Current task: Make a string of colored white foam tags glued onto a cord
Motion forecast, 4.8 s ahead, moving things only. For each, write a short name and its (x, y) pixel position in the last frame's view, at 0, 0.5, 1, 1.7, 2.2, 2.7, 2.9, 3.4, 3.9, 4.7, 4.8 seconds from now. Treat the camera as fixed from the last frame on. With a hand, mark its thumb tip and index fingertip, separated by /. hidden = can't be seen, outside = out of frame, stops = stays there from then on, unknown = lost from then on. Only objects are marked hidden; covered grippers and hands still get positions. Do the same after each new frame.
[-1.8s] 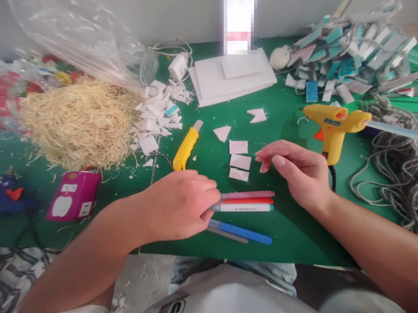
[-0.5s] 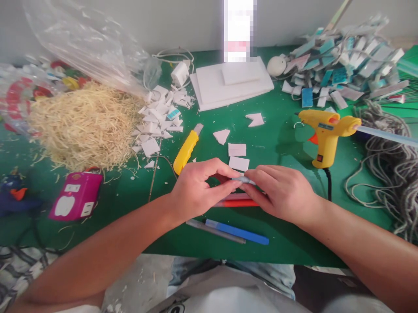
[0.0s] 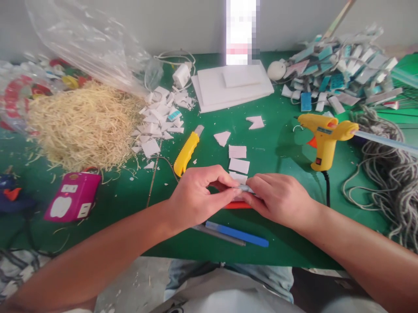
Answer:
white marker with teal end: (255, 190) (259, 188) (273, 152) (296, 172) (292, 171) (260, 175) stops
translucent marker cap: (241, 187) (240, 186) (203, 147) stops
left hand: (238, 189)/(236, 193) (234, 185)/(234, 188) (200, 150)/(195, 156) (235, 178)/(247, 162) (235, 177)/(240, 166) (231, 178)/(229, 163) (230, 178)/(230, 161) (230, 175)/(230, 168) (231, 177)/(232, 172) (234, 177)/(237, 167) (233, 177)/(237, 167)
right hand: (241, 192)/(253, 196) (240, 190)/(260, 197) (274, 169)/(252, 151) (268, 162)/(274, 162) (264, 164)/(266, 160) (245, 181)/(243, 166) (245, 181)/(242, 165) (245, 180)/(241, 166) (248, 179)/(241, 167) stops

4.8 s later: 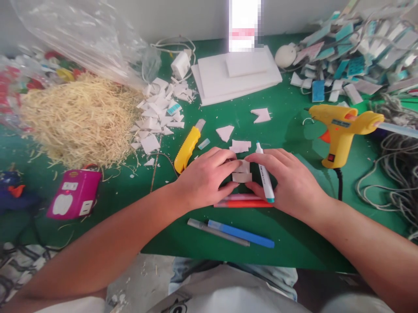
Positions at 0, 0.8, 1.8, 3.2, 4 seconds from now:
white marker with teal end: (265, 174) (267, 183) (264, 183) (287, 160) (286, 161)
right hand: (253, 177)/(245, 163) (255, 177)/(244, 171) (254, 175)/(246, 171) (257, 155)/(267, 162) (257, 156)/(266, 163)

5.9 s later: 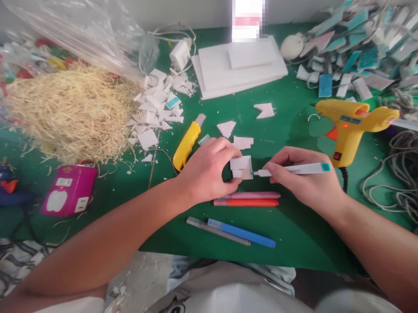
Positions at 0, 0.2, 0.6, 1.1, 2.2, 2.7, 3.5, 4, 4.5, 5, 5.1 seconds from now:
white marker with teal end: (293, 170) (293, 170) (290, 163) (290, 162) (291, 159) (291, 161) (291, 170) (286, 165) (287, 166) (283, 158) (287, 164)
left hand: (236, 173)/(240, 158) (236, 173)/(239, 158) (235, 173)/(239, 158) (236, 174)/(240, 158) (235, 173)/(240, 158) (234, 173)/(245, 148) (233, 170)/(243, 141) stops
right hand: (264, 165)/(272, 176) (263, 166)/(272, 176) (260, 159)/(268, 167) (263, 157)/(268, 164) (264, 155)/(269, 157) (263, 156)/(272, 163) (263, 163)/(268, 172) (261, 161)/(267, 168) (258, 158)/(264, 166) (261, 155)/(264, 160) (261, 156)/(264, 162)

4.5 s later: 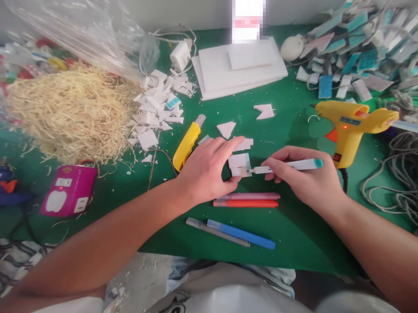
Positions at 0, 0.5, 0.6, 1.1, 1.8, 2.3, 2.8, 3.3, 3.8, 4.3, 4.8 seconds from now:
white marker with teal end: (287, 167) (283, 159) (287, 165) (287, 169) (290, 169) (293, 170) (288, 160) (284, 160) (284, 160) (282, 162) (288, 169)
left hand: (233, 170)/(242, 141) (233, 170)/(242, 141) (233, 170)/(242, 141) (233, 170)/(243, 141) (233, 170)/(242, 140) (234, 170)/(242, 141) (233, 170)/(242, 140) (233, 170)/(241, 141) (233, 171)/(237, 154) stops

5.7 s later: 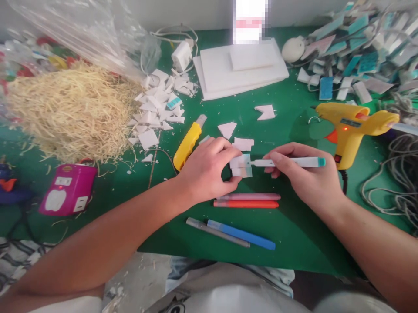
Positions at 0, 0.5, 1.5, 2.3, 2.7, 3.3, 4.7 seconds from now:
white marker with teal end: (288, 163) (284, 159) (288, 168) (285, 163) (280, 160) (284, 169) (281, 167)
left hand: (235, 171)/(240, 158) (234, 171)/(244, 140) stops
right hand: (265, 157)/(268, 165) (259, 152)/(263, 157) (263, 160)/(267, 169) (263, 156)/(264, 164) (262, 157)/(260, 160) (260, 159)/(263, 168) (257, 159)/(261, 168)

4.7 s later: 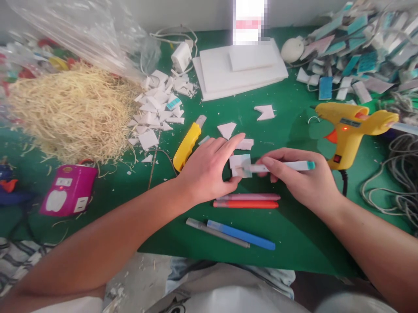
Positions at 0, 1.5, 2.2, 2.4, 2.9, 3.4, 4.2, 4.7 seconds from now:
white marker with teal end: (280, 167) (279, 163) (285, 169) (305, 165) (278, 171) (283, 164) (277, 158) (271, 161)
white foam rectangle: (240, 162) (240, 162) (240, 161) (240, 161) (241, 163) (242, 177) (242, 171) (241, 172)
white foam rectangle: (242, 173) (242, 172) (242, 173) (242, 172) (245, 174) (254, 177) (252, 163) (248, 161)
left hand: (234, 171)/(242, 137) (235, 171)/(238, 157) (234, 172)/(237, 157) (234, 171)/(240, 154) (240, 176)/(245, 147) (229, 173)/(252, 152) (224, 170)/(251, 148) (230, 172)/(252, 146)
right hand: (256, 159)/(260, 168) (259, 157)/(259, 163) (261, 156)/(263, 170) (276, 154)/(262, 153) (264, 174)/(250, 166) (268, 168)/(254, 155) (258, 171)/(248, 151) (259, 172)/(244, 156)

